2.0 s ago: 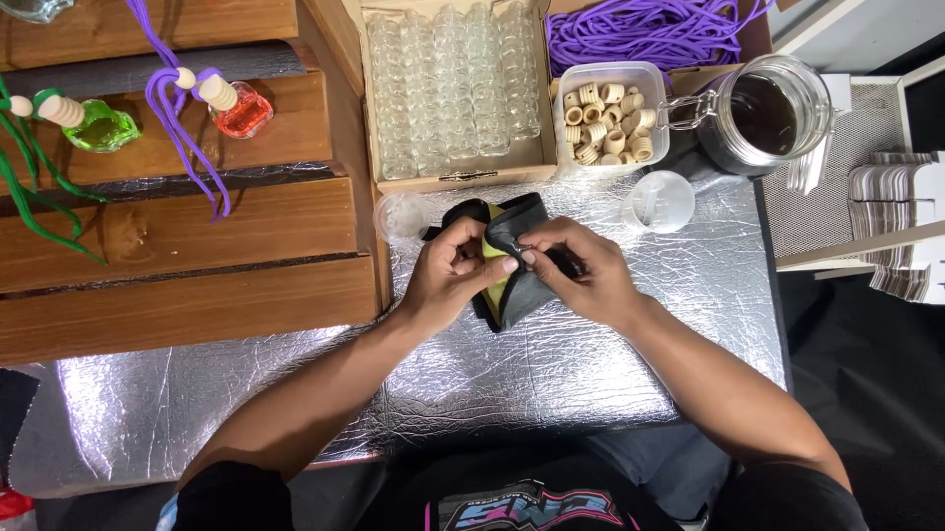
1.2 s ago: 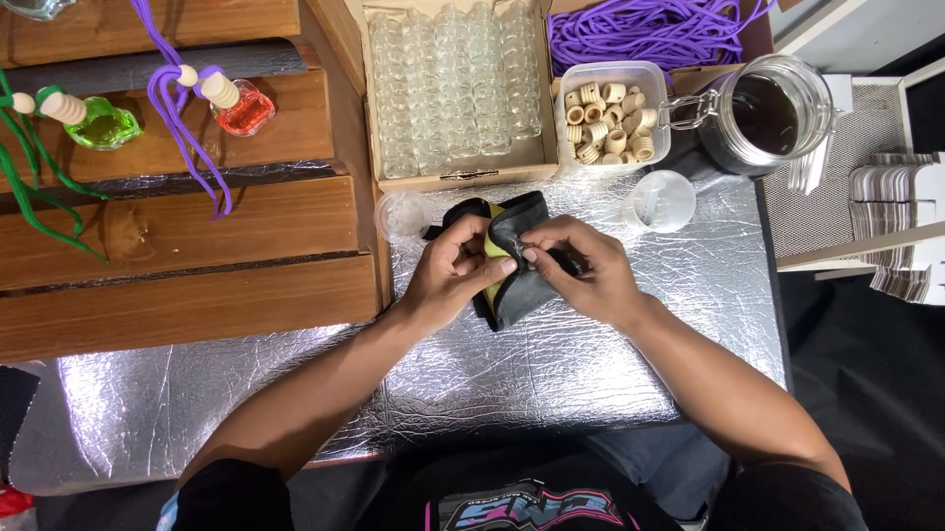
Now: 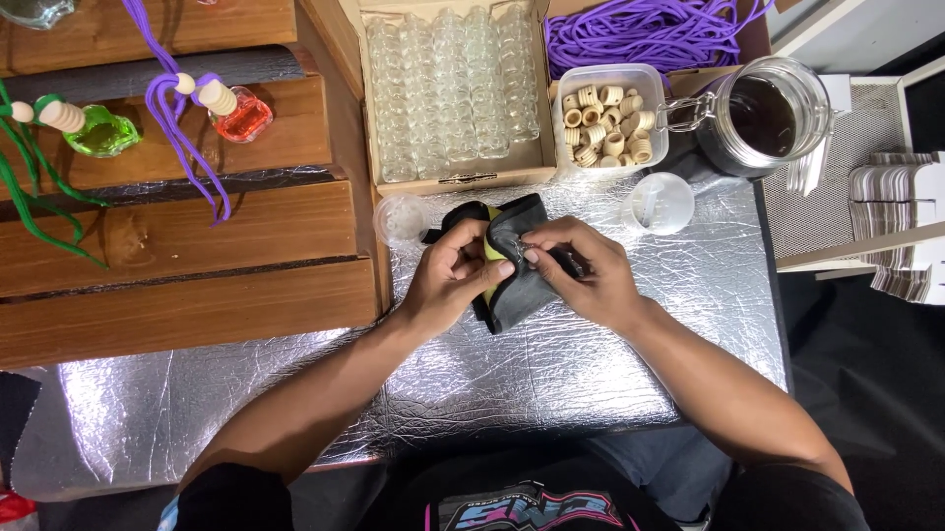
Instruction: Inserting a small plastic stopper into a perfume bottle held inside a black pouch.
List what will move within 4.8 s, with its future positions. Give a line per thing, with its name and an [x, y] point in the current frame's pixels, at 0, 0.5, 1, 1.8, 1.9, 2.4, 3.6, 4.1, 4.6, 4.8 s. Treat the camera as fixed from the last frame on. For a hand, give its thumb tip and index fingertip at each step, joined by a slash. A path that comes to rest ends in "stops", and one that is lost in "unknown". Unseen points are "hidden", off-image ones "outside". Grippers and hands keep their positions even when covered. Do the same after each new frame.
left hand: [510, 267]/[506, 241] [488, 243]/[499, 260] [509, 264]/[509, 240] [501, 256]/[503, 250] [509, 262]/[506, 244] [491, 247]/[499, 251] [489, 244]/[500, 252] [491, 247]/[498, 238] [496, 254]/[499, 239] [497, 257]/[503, 239]

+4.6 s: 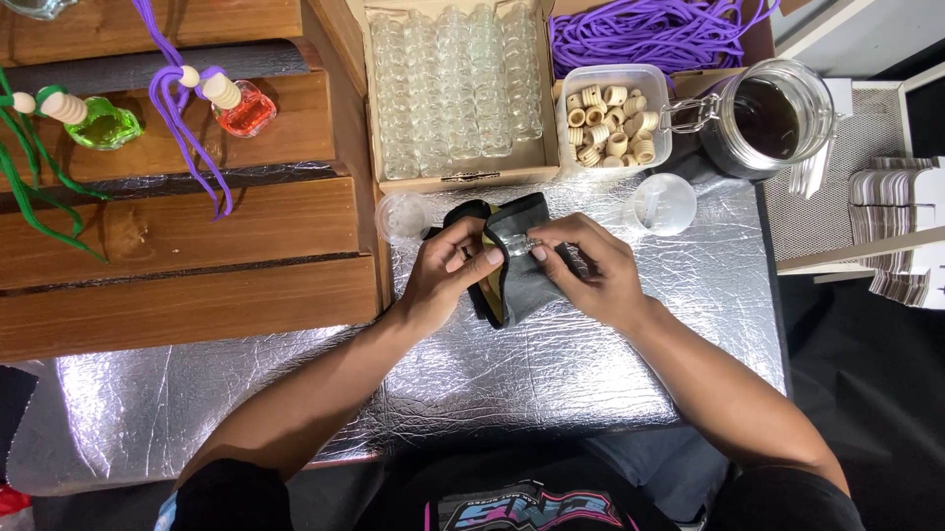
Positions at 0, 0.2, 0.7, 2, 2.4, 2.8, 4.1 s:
right hand: [537, 248]/[530, 229] [537, 248]/[530, 232] [537, 255]/[530, 242] [520, 270]/[512, 261] [524, 261]/[516, 252] [520, 272]/[506, 264] [525, 259]/[520, 246]

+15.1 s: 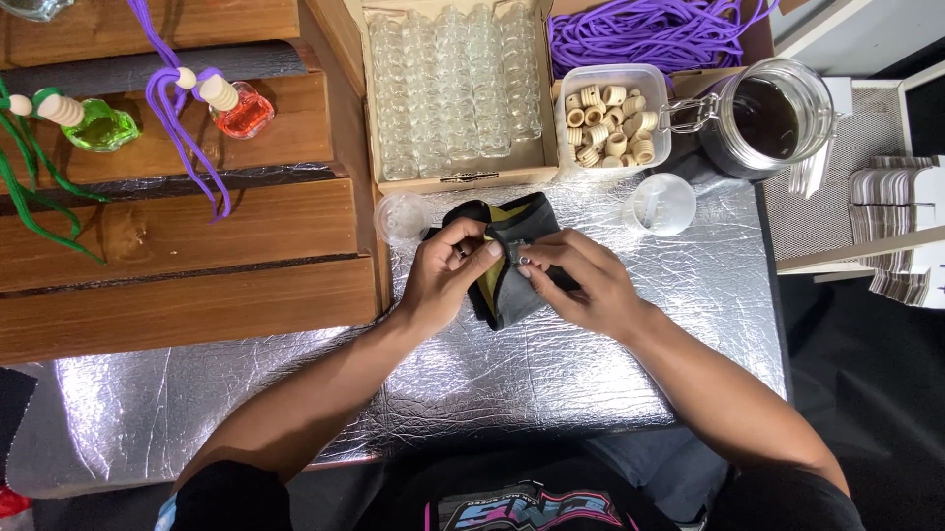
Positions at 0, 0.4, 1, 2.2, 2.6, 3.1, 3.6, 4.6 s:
right hand: [524, 265]/[518, 253] [532, 260]/[527, 247] [539, 256]/[534, 245] [539, 248]/[531, 241] [535, 251]/[525, 242] [540, 249]/[536, 237] [533, 255]/[532, 249] [541, 255]/[538, 247]

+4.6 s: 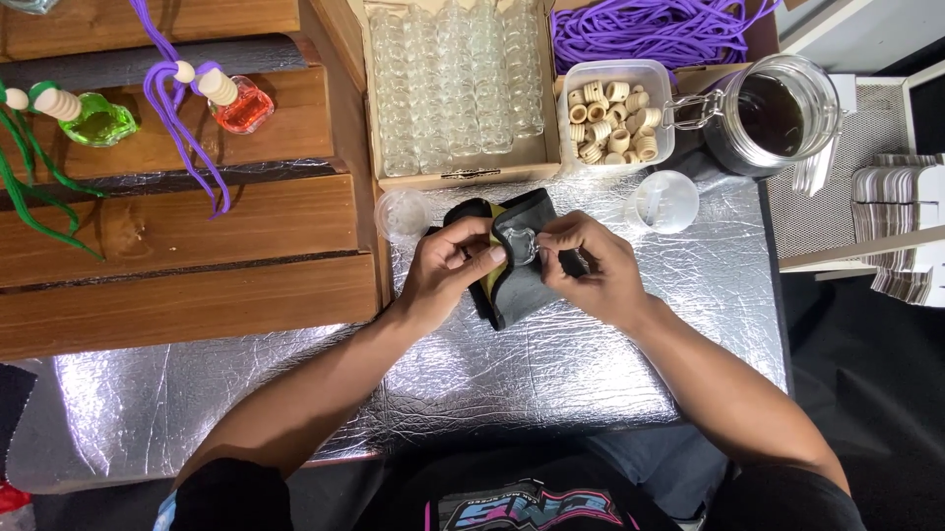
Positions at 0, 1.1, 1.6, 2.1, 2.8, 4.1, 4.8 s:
small clear glass perfume bottle: [523, 243] [522, 251] [523, 245] [524, 255] [523, 258] stops
right hand: [543, 252]/[540, 245] [535, 261]/[536, 262] [542, 251]/[540, 248] [532, 267]/[530, 265] [531, 258]/[522, 247] [528, 267]/[522, 262] [524, 264]/[520, 251]

